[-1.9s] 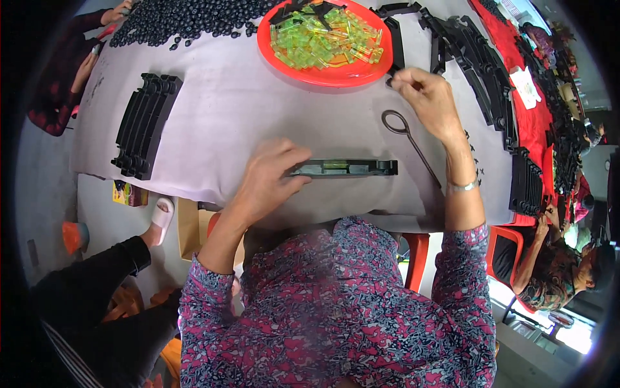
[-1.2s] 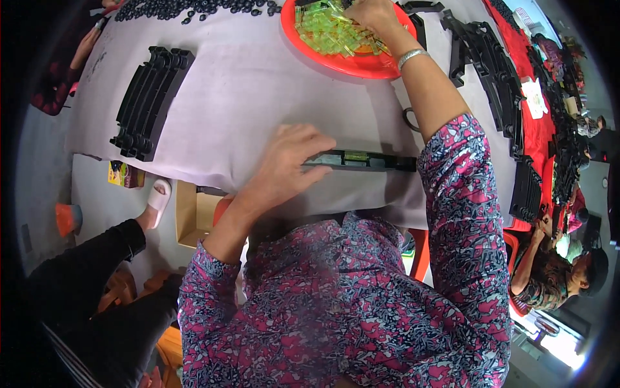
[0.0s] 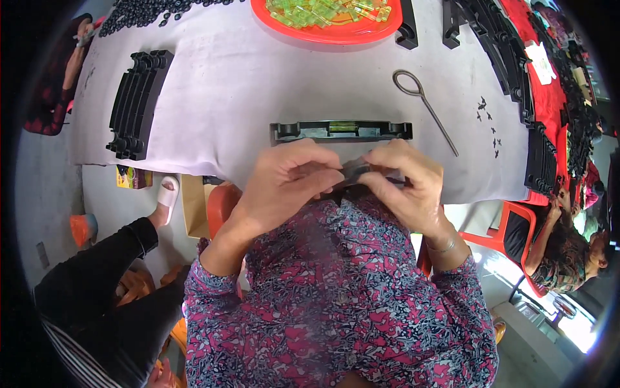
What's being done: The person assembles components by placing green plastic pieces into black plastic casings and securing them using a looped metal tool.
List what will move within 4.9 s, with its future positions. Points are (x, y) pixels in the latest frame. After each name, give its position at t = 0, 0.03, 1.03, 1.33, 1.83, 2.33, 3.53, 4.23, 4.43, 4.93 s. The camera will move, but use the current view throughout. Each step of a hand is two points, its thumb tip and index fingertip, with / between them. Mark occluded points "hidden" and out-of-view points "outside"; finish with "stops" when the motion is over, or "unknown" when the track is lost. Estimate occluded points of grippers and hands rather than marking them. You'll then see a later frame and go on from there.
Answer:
small black plastic cover strip: (353, 172) (352, 172) (342, 127) (340, 129) (344, 128) (346, 131) (343, 132) (340, 134) (341, 135) hidden
left hand: (338, 176)/(338, 173) (339, 176)/(339, 172) (325, 146)/(319, 123) (327, 148)/(322, 124) (325, 150)/(327, 128) (319, 151)/(333, 138) (320, 153)/(338, 137) (321, 155)/(332, 139) (323, 155)/(334, 138) (321, 150)/(333, 132)
right hand: (361, 178)/(366, 166) (363, 176)/(368, 164) (362, 124)/(364, 125) (362, 126)/(366, 126) (366, 123)/(373, 111) (369, 124)/(377, 111) (354, 141)/(351, 130) (351, 149)/(347, 137) (352, 148)/(351, 140) (347, 142)/(355, 140)

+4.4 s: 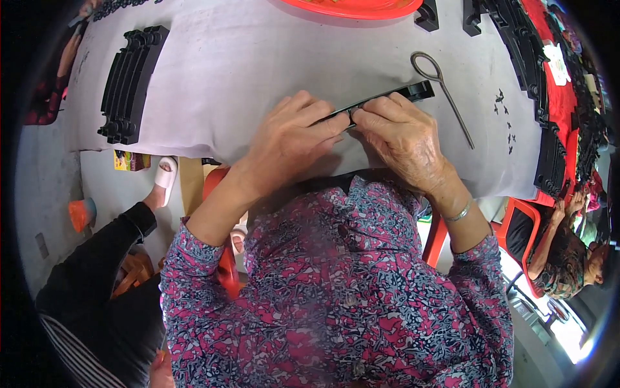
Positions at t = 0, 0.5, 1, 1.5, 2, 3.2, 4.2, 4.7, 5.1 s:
looped metal tool: (447, 93) (447, 93) (446, 89) (436, 80) (462, 88) (445, 78) (453, 82) (444, 84) (442, 82)
left hand: (330, 136)/(343, 119) (327, 131)/(342, 112) (347, 135)/(359, 114) (353, 127)/(368, 109) (354, 128)/(366, 110) (352, 131)/(367, 112) stops
right hand: (362, 130)/(362, 121) (358, 124)/(367, 122) (438, 64)/(448, 62) (423, 75)/(433, 74) (455, 82)/(441, 68) (483, 41)/(454, 82) (484, 41)/(469, 89) (472, 47)/(458, 91) (466, 43)/(452, 87)

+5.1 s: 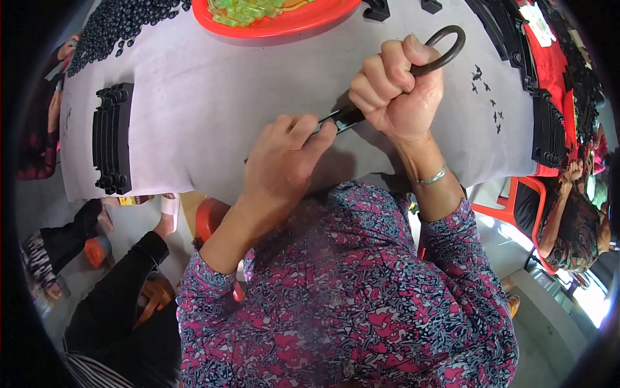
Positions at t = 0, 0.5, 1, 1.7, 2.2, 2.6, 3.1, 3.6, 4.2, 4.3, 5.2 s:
long black plastic casing: (324, 126) (323, 126) (306, 124) (318, 135) (317, 131) (318, 131) (320, 131) (320, 129) (314, 138) stops
looped metal tool: (395, 82) (451, 86) (466, 99) (418, 90) (383, 94) (383, 92) (383, 90) (380, 89) (420, 97) (420, 97) (411, 80)
left hand: (315, 149)/(329, 126) (300, 138)/(316, 118) (280, 122)/(314, 111) (298, 154)/(309, 117) (310, 154)/(323, 138) (310, 155)/(324, 136) (309, 154)/(324, 135) (312, 149)/(322, 130) (298, 167)/(290, 139) (298, 165)/(290, 140) (306, 158)/(299, 136)
right hand: (412, 32)/(408, 85) (488, 45)/(469, 88) (510, 59)/(491, 103) (472, 41)/(447, 98) (432, 41)/(420, 92) (428, 39)/(418, 93) (418, 41)/(412, 89) (422, 33)/(416, 77) (393, 66)/(408, 78) (393, 68)/(406, 69) (333, 143)/(353, 123)

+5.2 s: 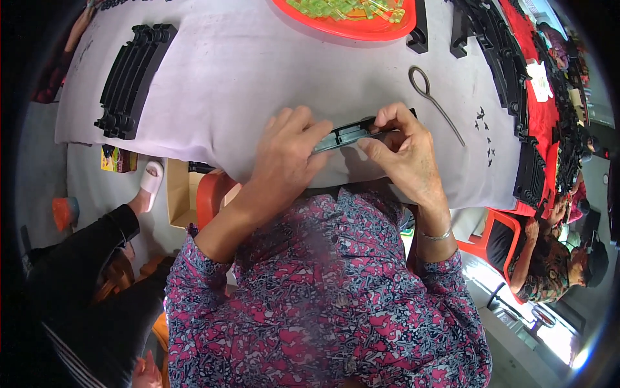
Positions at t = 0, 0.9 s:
right hand: (359, 142)/(378, 129) (345, 154)/(349, 147)

